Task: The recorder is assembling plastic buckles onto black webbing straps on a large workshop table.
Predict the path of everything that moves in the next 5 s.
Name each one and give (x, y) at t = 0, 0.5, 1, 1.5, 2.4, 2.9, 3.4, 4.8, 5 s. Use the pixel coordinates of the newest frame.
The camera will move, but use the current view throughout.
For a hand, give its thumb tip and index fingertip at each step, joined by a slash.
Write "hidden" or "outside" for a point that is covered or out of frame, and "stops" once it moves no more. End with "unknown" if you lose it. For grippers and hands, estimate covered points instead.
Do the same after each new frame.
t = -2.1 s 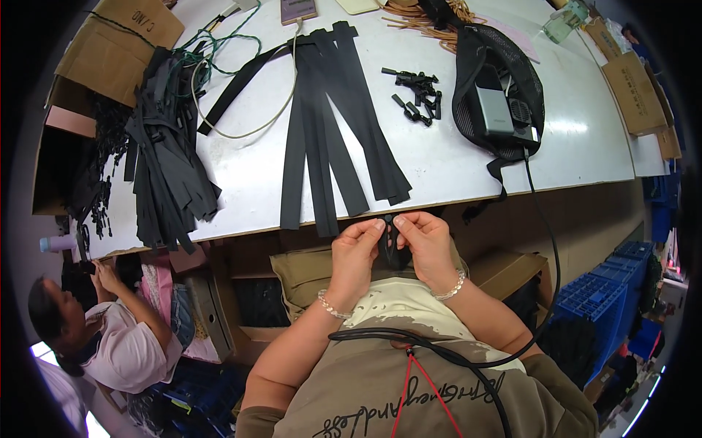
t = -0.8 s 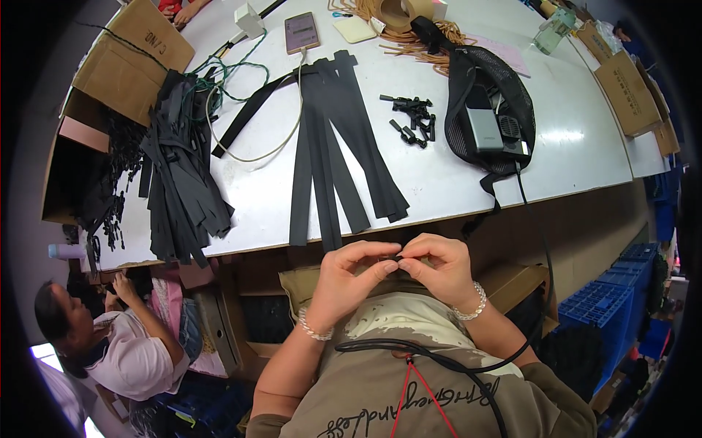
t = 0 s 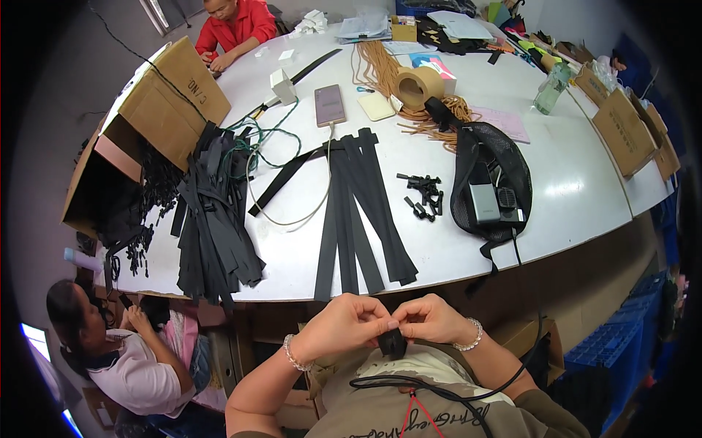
black webbing strap: (392, 343) (390, 332) (393, 354) (396, 323) (396, 323) (406, 317) (413, 317) (404, 330) (403, 329)
left hand: (395, 324)/(392, 329) (387, 304)/(385, 314) (389, 318)/(389, 328) (392, 311)/(397, 307) (396, 306)/(400, 283) (405, 317)/(403, 284) (417, 331)/(416, 292) (405, 308)/(392, 284) (406, 308)/(392, 281)
right hand: (399, 330)/(393, 330) (390, 325)/(387, 327) (401, 349)/(396, 346) (405, 331)/(400, 332) (402, 331)/(394, 332) (410, 314)/(405, 313) (418, 296)/(414, 293) (420, 287)/(412, 278) (420, 283)/(411, 275)

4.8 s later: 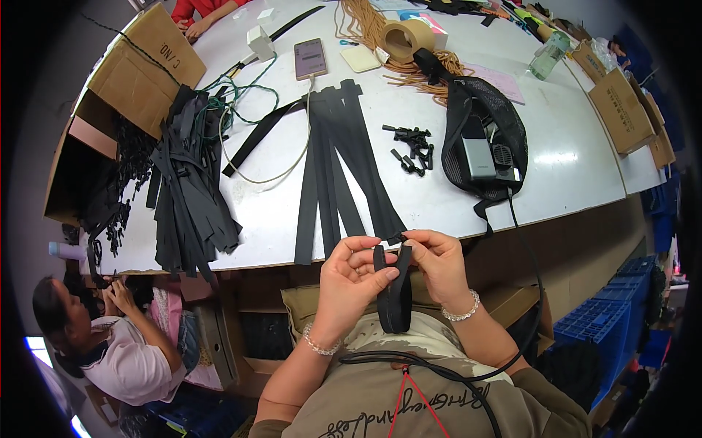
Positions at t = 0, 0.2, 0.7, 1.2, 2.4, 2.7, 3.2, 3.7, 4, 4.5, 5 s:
small black plastic buckle: (400, 238) (393, 238) (394, 251) (409, 241) (398, 256) (398, 256) (398, 262) (399, 264) (399, 265) hidden hidden
left hand: (394, 272)/(379, 244) (395, 271)/(379, 241) (391, 264)/(388, 248) (393, 271)/(392, 258) (391, 269)/(388, 260) (390, 269)/(390, 262) (392, 270)/(391, 265) (393, 275)/(392, 265) (394, 277)/(393, 267) (381, 264)/(379, 245) (370, 261)/(376, 249)
right hand: (409, 247)/(401, 238) (410, 243)/(400, 234) (405, 254)/(397, 251) (407, 266)/(398, 255) (402, 262)/(397, 250) (403, 262)/(398, 252) (404, 269)/(400, 259) (404, 270)/(401, 258) (405, 272)/(401, 259) (395, 274)/(396, 262) (396, 265)/(405, 276)

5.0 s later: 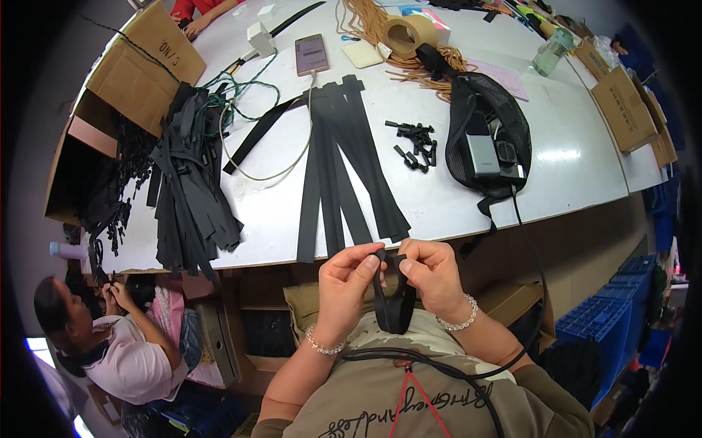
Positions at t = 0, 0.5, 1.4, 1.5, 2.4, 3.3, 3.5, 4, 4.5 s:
black webbing strap: (394, 300) (394, 304) (397, 306) (398, 307) (399, 316) (398, 313) stops
left hand: (374, 259)/(380, 246) (381, 266)/(388, 255) (384, 271)/(386, 257) (387, 273)/(384, 254) (389, 288)/(390, 271) (390, 286)/(384, 263) (388, 285)/(383, 264) (388, 283)/(387, 262) (386, 280)/(383, 263)
right hand: (400, 263)/(409, 274) (398, 273)/(415, 279) (397, 271)/(406, 275) (398, 271)/(405, 275) (399, 280)/(404, 283) (403, 279)/(405, 277) (403, 277)/(405, 278) (402, 270)/(402, 281) (393, 271)/(383, 263)

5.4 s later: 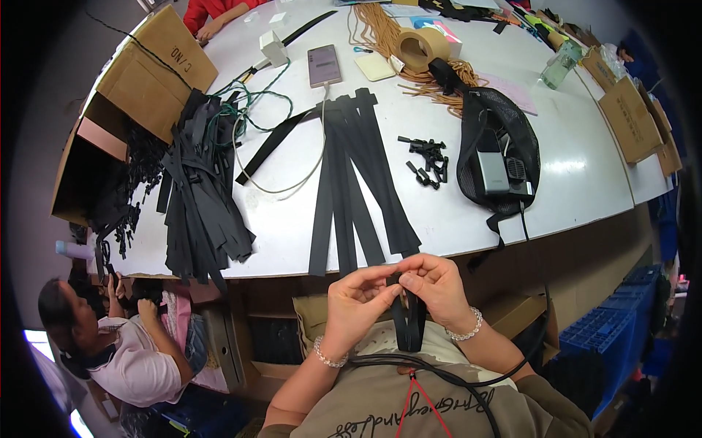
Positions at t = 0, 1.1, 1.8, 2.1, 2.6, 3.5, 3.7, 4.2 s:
black webbing strap: (409, 320) (408, 332) (413, 328) (414, 326) (434, 287) (416, 321) (413, 315) (411, 310)
small black plastic buckle: hidden hidden (408, 287) (407, 285) (443, 249) (410, 279) (407, 274) (406, 269)
left hand: (398, 290)/(396, 269) (398, 304)/(399, 291) (401, 301)/(396, 285) (402, 295)/(398, 285) (436, 269)/(428, 246) (404, 287)/(406, 283) (403, 283)/(405, 282) (401, 276)/(406, 275)
right hand: (405, 277)/(400, 270) (408, 295)/(411, 303) (413, 291)/(413, 296) (415, 288)/(415, 292) (452, 262)/(453, 255) (419, 283)/(417, 282) (416, 279)/(414, 279) (414, 270)/(411, 273)

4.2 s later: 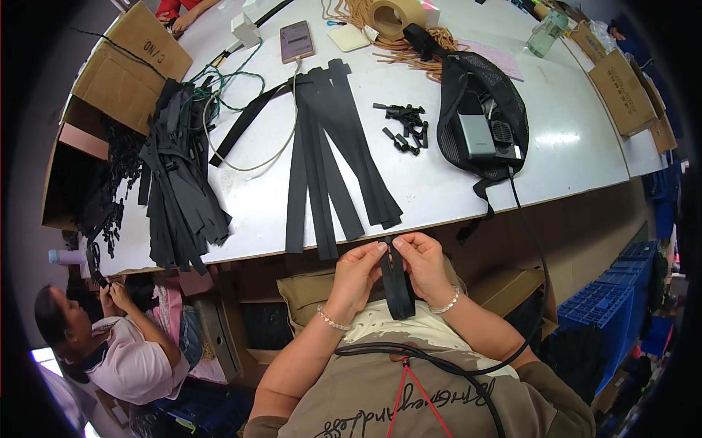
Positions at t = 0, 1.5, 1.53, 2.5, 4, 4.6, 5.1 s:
left hand: (385, 249)/(389, 247) (386, 262)/(385, 255) (386, 262)/(386, 255) (383, 250)/(384, 245) (381, 251)/(382, 247) (380, 252)/(381, 248) (366, 254)/(367, 254)
right hand: (398, 242)/(395, 245) (403, 259)/(402, 251) (403, 258)/(402, 251) (397, 242)/(394, 243) (398, 242)/(394, 242) (395, 241)/(391, 242) (384, 258)/(383, 254)

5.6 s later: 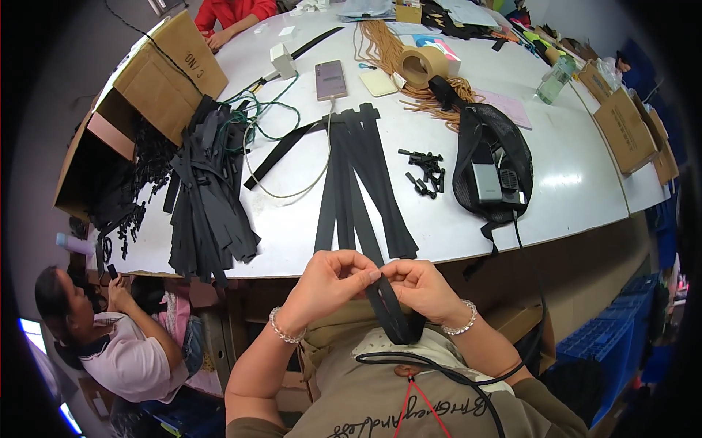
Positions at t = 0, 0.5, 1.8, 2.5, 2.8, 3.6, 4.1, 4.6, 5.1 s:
black webbing strap: (393, 312) (388, 321) (373, 306) (376, 298) (381, 297) (396, 311) stops
left hand: (378, 273)/(376, 277) (371, 284)/(372, 294) (364, 281)/(367, 264) (379, 291)/(379, 264) (389, 310)/(384, 267) (405, 310)/(399, 261) (411, 301)/(409, 264) (405, 302)/(402, 279) (396, 289)/(390, 277)
right hand: (386, 287)/(375, 275) (378, 296)/(370, 300) (380, 313)/(375, 308) (385, 305)/(380, 301) (391, 302)/(388, 296) (402, 285)/(399, 277) (405, 287)/(402, 282) (407, 286)/(404, 283) (408, 286)/(405, 275)

